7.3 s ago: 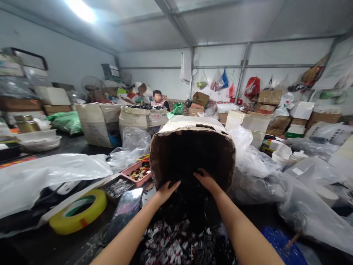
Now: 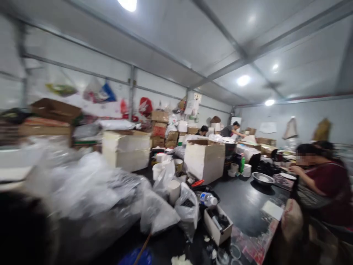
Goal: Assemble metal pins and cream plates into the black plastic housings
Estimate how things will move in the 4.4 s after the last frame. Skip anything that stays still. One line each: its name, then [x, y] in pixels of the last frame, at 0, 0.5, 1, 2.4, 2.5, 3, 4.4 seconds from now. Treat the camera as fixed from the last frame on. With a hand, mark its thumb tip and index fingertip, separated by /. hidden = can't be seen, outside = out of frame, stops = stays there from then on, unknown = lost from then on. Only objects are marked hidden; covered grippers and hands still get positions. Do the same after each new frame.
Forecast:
right hand: outside/[144, 261] outside outside unknown

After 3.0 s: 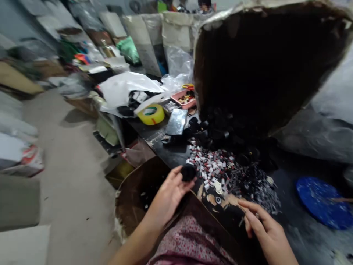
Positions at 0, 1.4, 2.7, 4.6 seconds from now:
round black plastic housing: [188, 173] hidden [201, 150] [240, 220]
left hand: [179, 171]/[184, 167] [193, 144]/[193, 139] [214, 164]/[214, 155] [218, 217]/[225, 198]
right hand: [244, 209]/[236, 202] [243, 215]/[235, 207] [221, 195]/[219, 184] [249, 223]/[245, 221]

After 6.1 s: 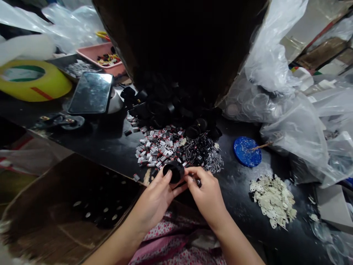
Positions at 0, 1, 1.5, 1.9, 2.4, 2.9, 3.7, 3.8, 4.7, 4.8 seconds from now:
round black plastic housing: [173, 172] [169, 163] [182, 174] [186, 177] [189, 175] [189, 175] [197, 176] [201, 178] [198, 185] [198, 189]
small metal hand tool: [197, 182] [193, 165] [200, 175] [217, 182] hidden hidden [252, 172] [245, 175] [226, 193] [227, 198]
small grey and red insert: hidden hidden hidden hidden hidden hidden [236, 168] [230, 172] [212, 185] [210, 189]
left hand: [172, 169]/[177, 167] [169, 159]/[172, 157] [180, 173]/[180, 165] [191, 173]/[191, 166] [196, 175]/[194, 169] [195, 174]/[194, 169] [199, 172]/[199, 169] [203, 173]/[203, 172] [198, 183]/[201, 177] [198, 184]/[202, 181]
right hand: [189, 178]/[183, 173] [190, 164]/[188, 164] [196, 174]/[194, 175] [211, 179]/[213, 178] [255, 161]/[255, 161] [254, 158]/[253, 158] [244, 168]/[243, 173] [237, 171]/[236, 176] [217, 188]/[214, 187] [212, 199]/[207, 188]

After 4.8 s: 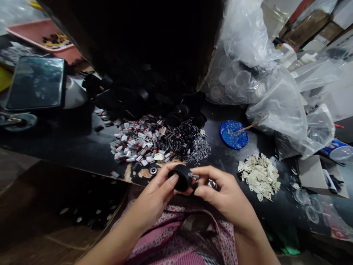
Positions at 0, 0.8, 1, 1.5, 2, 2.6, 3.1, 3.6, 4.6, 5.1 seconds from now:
round black plastic housing: [181, 177] [151, 171] [150, 170] [156, 166] [160, 169] [166, 179] [168, 184] [163, 179] [164, 179] [162, 186]
small metal hand tool: [208, 182] [177, 165] [176, 168] [188, 173] [187, 176] [194, 181] [197, 186] [187, 180] [189, 184] [186, 190]
metal pin: hidden hidden hidden [171, 170] [174, 170] [175, 176] [177, 182] [177, 178] stops
left hand: [178, 173]/[183, 169] [154, 167]/[155, 166] [150, 166]/[154, 165] [155, 164]/[157, 161] [160, 165]/[164, 162] [164, 173]/[169, 166] [167, 177]/[174, 173] [163, 172]/[167, 169] [162, 175]/[166, 172] [160, 183]/[165, 179]
right hand: [192, 185]/[188, 174] [173, 167]/[177, 165] [175, 167]/[176, 167] [173, 170]/[171, 171] [179, 172]/[175, 171] [177, 176]/[176, 177] [179, 183]/[179, 184] [182, 185]/[178, 173] [181, 191]/[176, 190] [174, 197]/[173, 202]

